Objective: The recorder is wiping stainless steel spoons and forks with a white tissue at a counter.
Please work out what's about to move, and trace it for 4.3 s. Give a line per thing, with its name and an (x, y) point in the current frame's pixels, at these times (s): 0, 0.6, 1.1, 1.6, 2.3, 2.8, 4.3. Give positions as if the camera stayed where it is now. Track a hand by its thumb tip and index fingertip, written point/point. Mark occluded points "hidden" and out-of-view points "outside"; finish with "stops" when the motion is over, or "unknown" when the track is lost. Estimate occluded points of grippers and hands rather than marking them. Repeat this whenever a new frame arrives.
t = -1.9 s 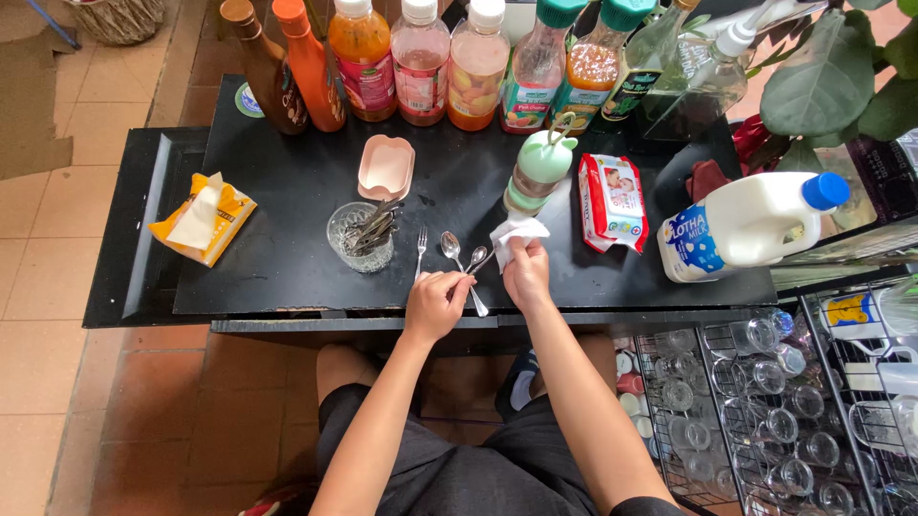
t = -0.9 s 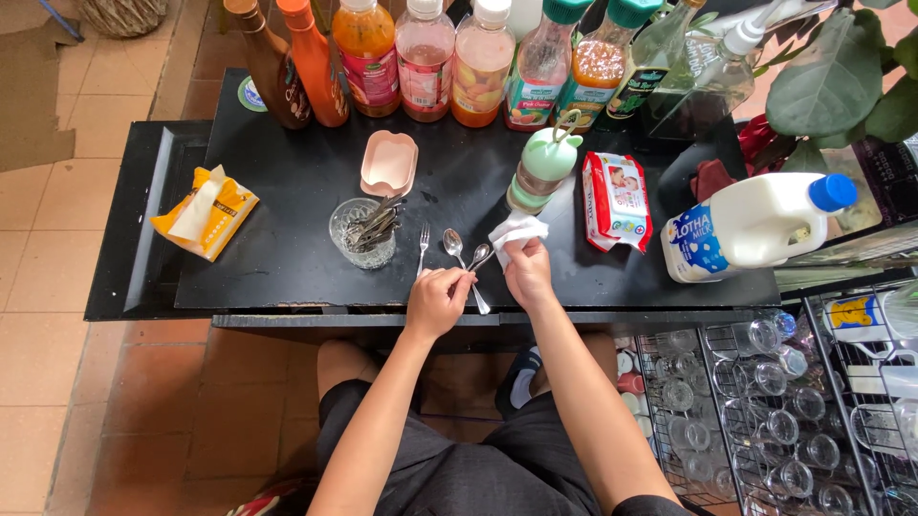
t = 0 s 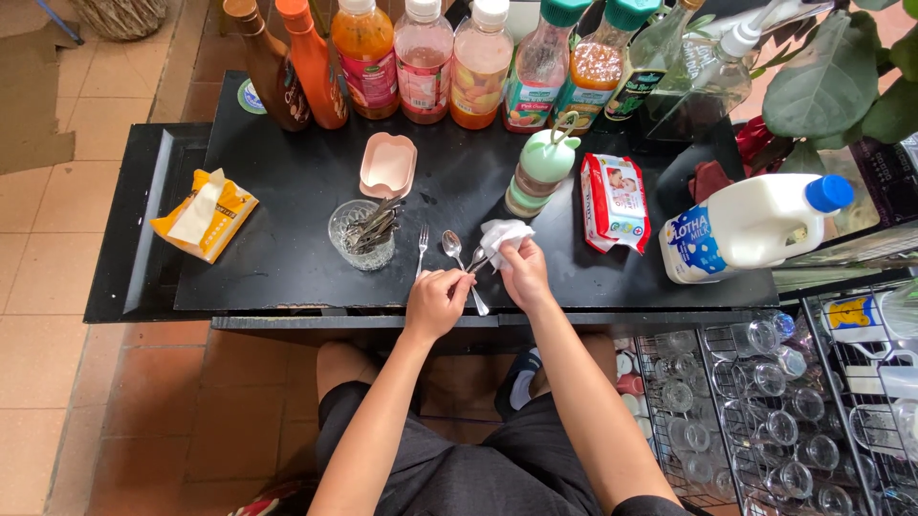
right hand: (504, 241)/(498, 229) (506, 241)/(503, 235) (504, 244)/(507, 233) (488, 259)/(480, 247) (501, 245)/(495, 235) (487, 252)/(483, 246) (506, 243)/(500, 231)

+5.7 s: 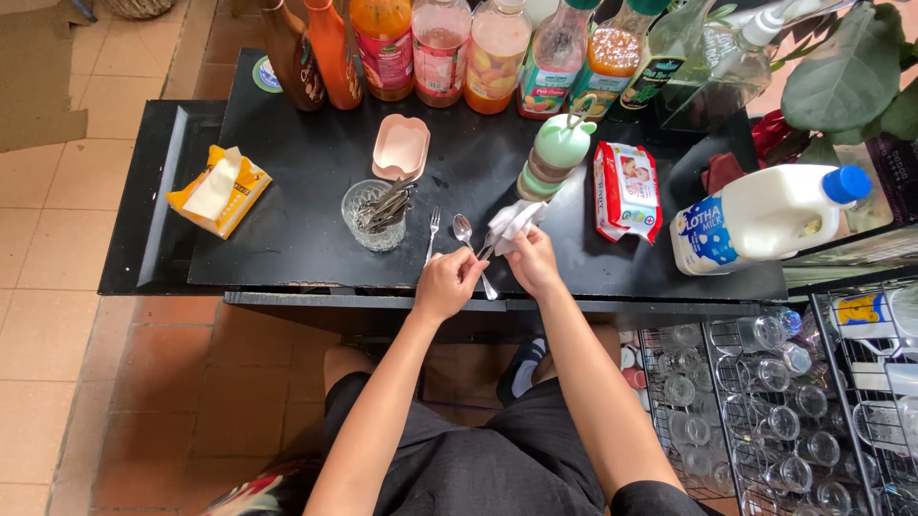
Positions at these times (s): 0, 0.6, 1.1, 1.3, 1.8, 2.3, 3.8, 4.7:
white tissue: (514, 221) (532, 216) (509, 226) (522, 219) stops
right hand: (514, 226)/(504, 223) (535, 218)/(522, 209) (503, 236)/(494, 233) (521, 225)/(516, 216) (519, 228)/(512, 223) (522, 228)/(516, 226) (522, 231)/(513, 216) (520, 233)/(510, 215)

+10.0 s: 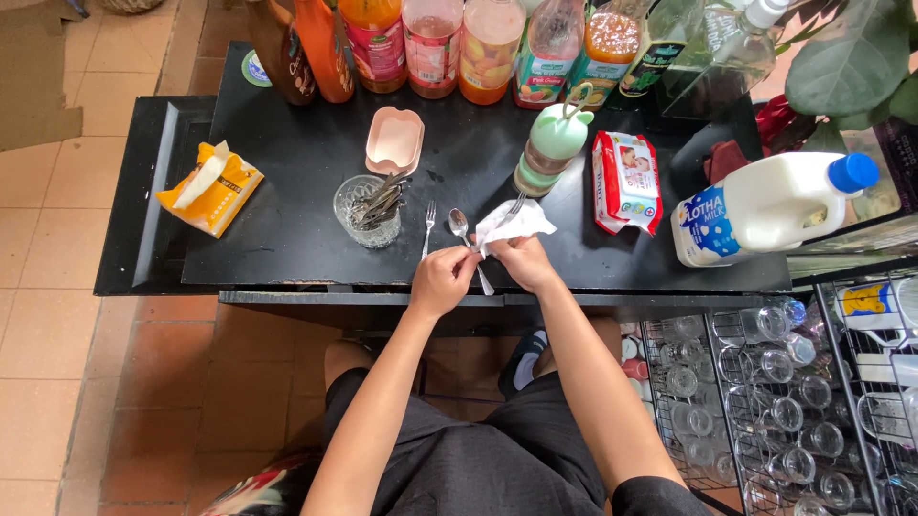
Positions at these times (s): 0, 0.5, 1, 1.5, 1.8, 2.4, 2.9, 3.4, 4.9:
white tissue: (515, 221) (516, 224) (547, 213) (547, 212) (542, 212) (530, 215) stops
right hand: (488, 239)/(483, 230) (489, 243)/(482, 234) (535, 214)/(528, 202) (539, 212)/(530, 206) (534, 215)/(525, 206) (521, 222)/(509, 210) (520, 222)/(507, 210) (513, 225)/(504, 211) (521, 214)/(497, 213)

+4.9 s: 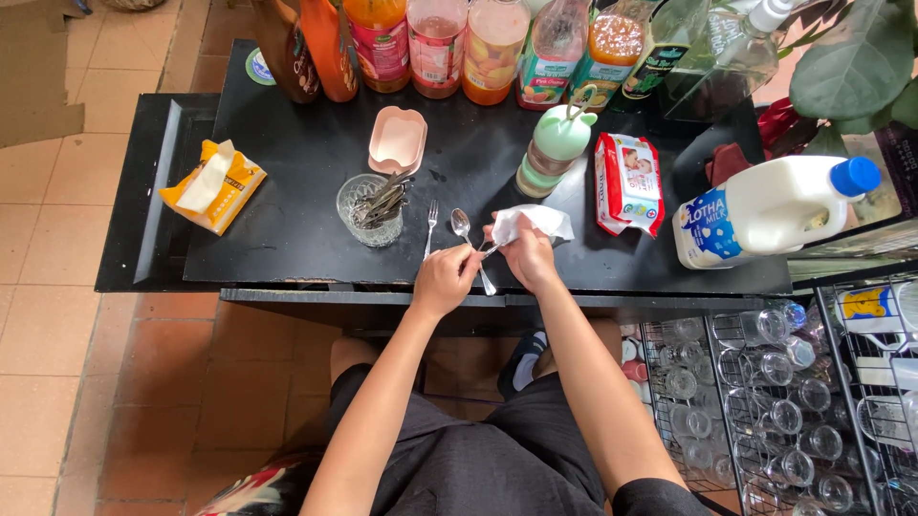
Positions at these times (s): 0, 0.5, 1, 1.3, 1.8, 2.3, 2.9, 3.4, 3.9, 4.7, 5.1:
white tissue: (531, 221) (531, 216) (532, 220) (526, 217) (528, 218) (530, 218) (533, 215) (537, 215) (529, 214) (528, 211) (500, 221)
stainless steel fork: (499, 242) (495, 236) (494, 238) (492, 236) (493, 234) (497, 241) (498, 238) (501, 238) (500, 238) (500, 240) (483, 227)
right hand: (522, 214)/(498, 212) (516, 219)/(515, 208) (513, 224)/(515, 212) (514, 220)/(510, 218) (510, 223)/(505, 218) (516, 220)/(510, 215) (515, 217)/(513, 211) (526, 214)/(521, 207) (527, 215)/(516, 209) (535, 211)/(518, 205) (496, 228)/(484, 223)

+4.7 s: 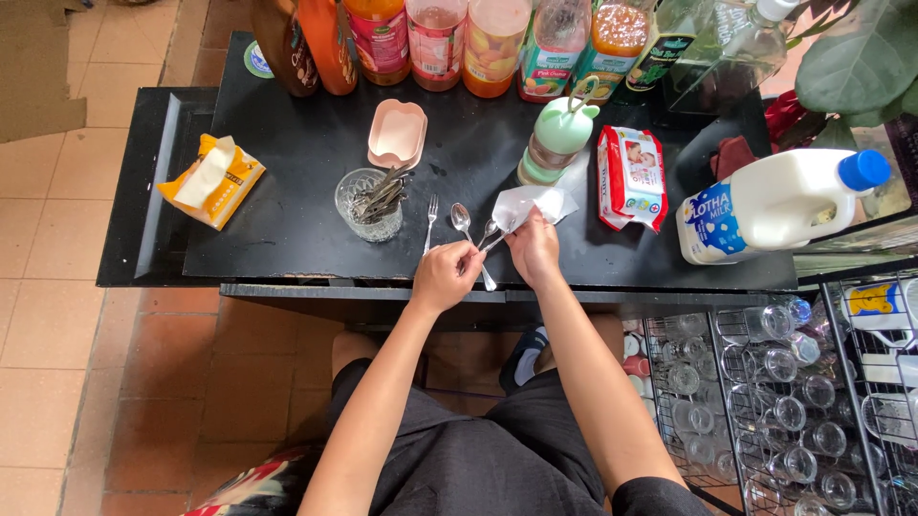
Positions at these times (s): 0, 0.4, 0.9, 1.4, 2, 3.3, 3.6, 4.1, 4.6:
white tissue: (531, 206) (502, 216) (497, 216) (531, 209) (511, 219) (536, 214) (531, 213) (516, 221) (533, 214)
stainless steel fork: (502, 235) (485, 222) (485, 229) (499, 233) (500, 229) (503, 235) (501, 233) (502, 226) (500, 234)
right hand: (538, 206)/(520, 200) (499, 223)/(486, 218) (486, 235)/(477, 233) (517, 214)/(518, 203) (501, 228)/(497, 221) (529, 213)/(526, 205) (520, 216)/(519, 205) (499, 226)/(497, 218) (521, 215)/(519, 207)

